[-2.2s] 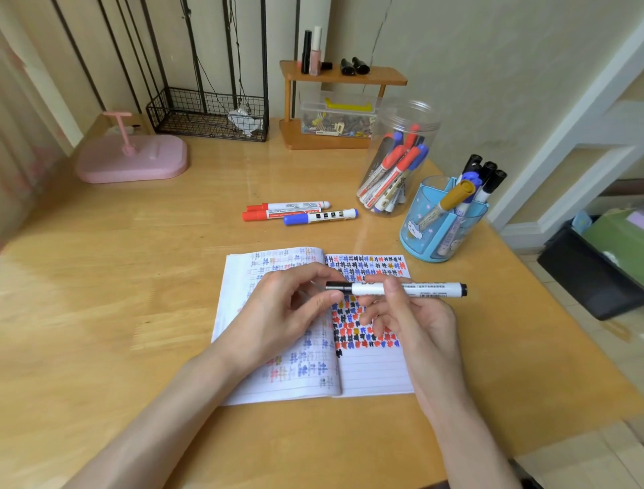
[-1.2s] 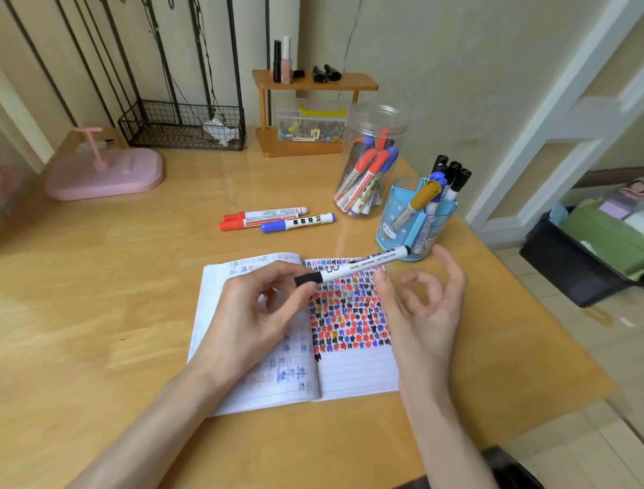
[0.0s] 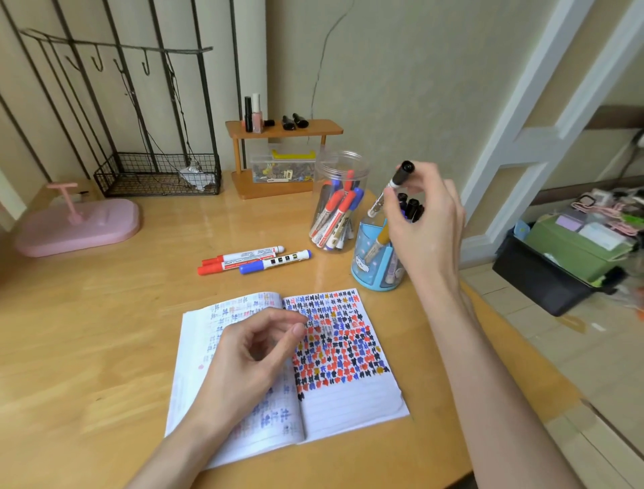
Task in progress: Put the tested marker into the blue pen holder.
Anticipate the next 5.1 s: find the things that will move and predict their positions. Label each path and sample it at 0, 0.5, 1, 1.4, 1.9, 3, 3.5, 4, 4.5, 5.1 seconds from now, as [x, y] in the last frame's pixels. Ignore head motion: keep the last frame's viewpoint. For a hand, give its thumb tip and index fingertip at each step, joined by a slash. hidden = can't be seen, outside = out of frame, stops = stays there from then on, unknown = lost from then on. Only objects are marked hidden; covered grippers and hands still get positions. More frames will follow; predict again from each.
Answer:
black-capped white marker: [388, 190] [380, 206] [367, 214] stops
blue marker with gold label: [276, 261] [276, 261] [276, 261] [276, 261] [282, 271] [331, 314] [329, 320] [333, 329] stops
blue marker cap: [252, 267] [252, 267] [252, 267] [252, 267] [252, 268] [288, 336] [287, 339] [299, 353] [294, 342] [295, 349]
left hand: [302, 330]/[309, 323] [301, 328]/[308, 322] [295, 323]/[305, 323] [288, 318]/[299, 318] [281, 314]/[292, 313] [305, 336]/[299, 361] [303, 338]/[306, 359] [299, 341]/[314, 373] [304, 339]/[298, 362] [294, 333]/[300, 369]
right hand: [393, 188]/[400, 174] [380, 194]/[388, 181] [355, 204]/[362, 192] [282, 270]/[280, 245] [285, 275]/[287, 268] [315, 318]/[310, 331] [311, 317]/[310, 336] [312, 334]/[309, 342] [320, 310]/[322, 347] [317, 316]/[312, 338]

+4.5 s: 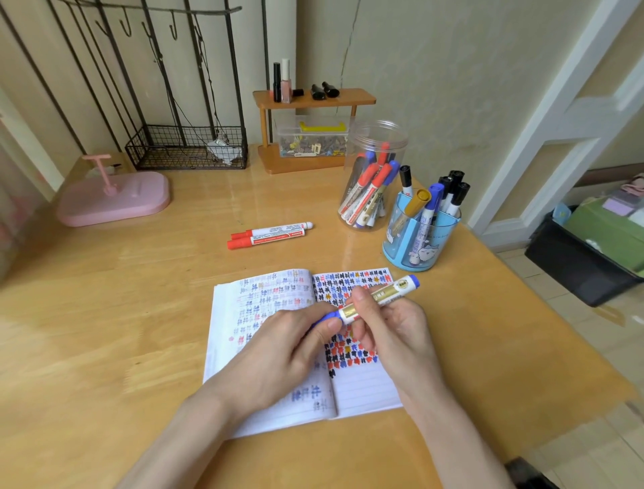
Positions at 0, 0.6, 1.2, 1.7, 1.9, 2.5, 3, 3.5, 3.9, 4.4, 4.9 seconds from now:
blue marker with gold label: [367, 301] [367, 305] [359, 299] [367, 305] [369, 307] [371, 311] [372, 313] [456, 286] [409, 295] [392, 313] [379, 334]
blue marker cap: [328, 319] [329, 326] [316, 316] [328, 322] [333, 327] [334, 324] [312, 319] [290, 314] [307, 296] [304, 301] [300, 315]
left hand: [338, 316]/[331, 339] [328, 310]/[334, 346] [338, 311]/[338, 335] [338, 318]/[342, 346] [334, 316]/[340, 353] [349, 332]/[343, 326] [338, 324]/[344, 357] [298, 297]/[304, 331] [314, 298]/[330, 284] [316, 302]/[324, 298] [315, 315]/[320, 310]
right hand: [355, 288]/[357, 326] [353, 293]/[346, 316] [357, 291]/[354, 299] [350, 291]/[347, 320] [351, 297]/[346, 321] [342, 293]/[364, 317] [338, 299]/[365, 327] [409, 276]/[425, 292] [370, 279]/[390, 301] [361, 319]/[366, 325] [351, 337]/[361, 349]

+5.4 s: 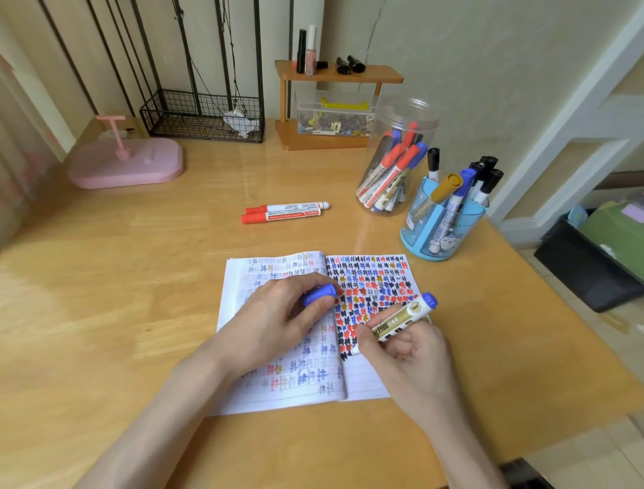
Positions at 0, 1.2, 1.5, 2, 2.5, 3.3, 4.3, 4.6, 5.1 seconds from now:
blue marker with gold label: [393, 324] [408, 320] [435, 313] [426, 314] [398, 318] [395, 316] [414, 272] [531, 175] [476, 216]
blue marker cap: [319, 295] [320, 295] [333, 296] [337, 302] [343, 311] [344, 310] [384, 271] [552, 154] [481, 191]
left hand: [330, 296]/[336, 293] [333, 298]/[329, 292] [344, 301]/[339, 302] [339, 311]/[336, 299] [351, 316]/[350, 304] [348, 314]/[348, 312] [377, 307]/[369, 296] [368, 297]/[368, 291] [360, 295]/[365, 285]
right hand: [361, 329]/[373, 338] [375, 317]/[380, 328] [398, 307]/[397, 303] [406, 302]/[404, 308] [386, 319]/[379, 317] [384, 316]/[379, 310] [394, 275]/[395, 256] [512, 176]/[575, 137] [474, 194]/[488, 177]

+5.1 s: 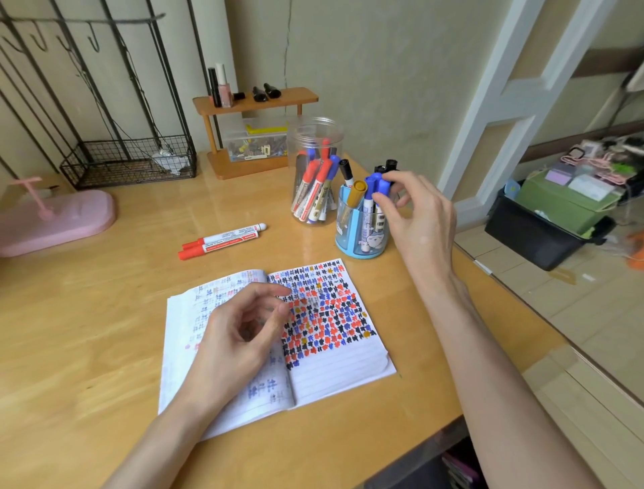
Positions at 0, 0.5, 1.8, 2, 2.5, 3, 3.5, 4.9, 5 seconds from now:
red marker with red label: [218, 245] [218, 245] [258, 250] [280, 255] [310, 281] [386, 253] [341, 315] [338, 322] [337, 324]
red marker cap: [191, 252] [191, 252] [225, 260] [248, 278] [278, 304] [251, 296] [266, 302] [267, 307] [267, 308]
left hand: [287, 306]/[291, 296] [280, 304]/[287, 296] [255, 299]/[263, 288] [259, 292]/[243, 258] [284, 307]/[288, 313] [249, 295]/[256, 314] [273, 302]/[278, 299] [276, 307]/[276, 306] [276, 308]/[276, 306]
right hand: [379, 194]/[387, 178] [346, 208]/[355, 187] [273, 246]/[277, 241] [302, 235]/[300, 235] [295, 277]/[295, 306] [373, 243]/[359, 262] [315, 326]/[320, 329] [314, 334]/[314, 338] [312, 337]/[313, 341]

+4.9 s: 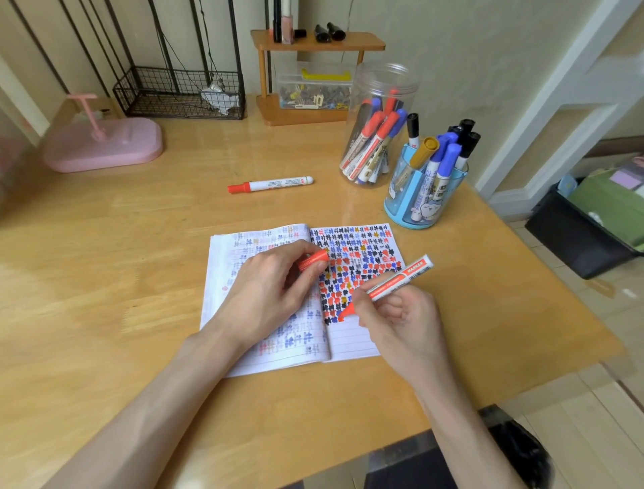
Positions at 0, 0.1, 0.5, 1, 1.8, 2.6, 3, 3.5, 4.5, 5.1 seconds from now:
red marker with red label: [387, 286] [386, 288] [409, 275] [404, 251] [374, 253] [386, 103] [425, 108] [437, 123] [412, 152] [407, 166]
red marker cap: [314, 259] [314, 259] [324, 263] [323, 262] [330, 264] [368, 71] [422, 79] [443, 110] [421, 127] [418, 143]
left hand: [323, 261]/[321, 260] [324, 261]/[321, 260] [331, 268]/[333, 252] [331, 275]/[326, 259] [339, 265]/[336, 263] [376, 83]/[373, 82] [424, 89]/[423, 80] [448, 122]/[444, 105] [417, 134]/[436, 99] [323, 169]/[328, 158]
right hand: [358, 294]/[358, 298] [355, 297]/[357, 301] [375, 277]/[376, 281] [379, 242]/[377, 248] [356, 255]/[353, 261] [393, 238]/[404, 220] [383, 247]/[395, 226] [380, 249]/[389, 229] [379, 251]/[386, 231] [380, 252]/[385, 233]

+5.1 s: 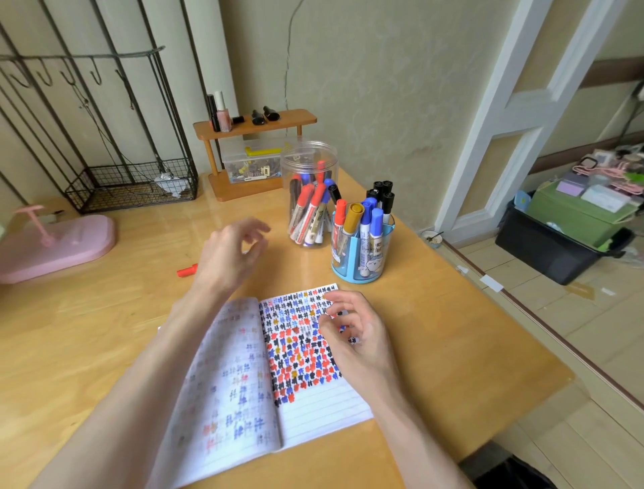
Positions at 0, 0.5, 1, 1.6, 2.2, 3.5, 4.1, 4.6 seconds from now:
white marker with red end: [191, 269] [226, 262] [309, 326] [281, 317] [286, 324] [319, 347] [304, 356] [311, 366]
left hand: [264, 242]/[268, 231] [201, 272]/[203, 268] [300, 346]/[296, 328] [273, 333]/[271, 323] [263, 325]/[258, 311] [256, 332]/[268, 325] [273, 349]/[283, 335] [269, 349]/[281, 337]
right hand: [322, 318]/[323, 299] [321, 318]/[322, 300] [328, 307]/[328, 317] [305, 323]/[312, 289] [316, 300]/[338, 255] [341, 289]/[328, 303] [313, 351]/[316, 345] [315, 364]/[314, 370]

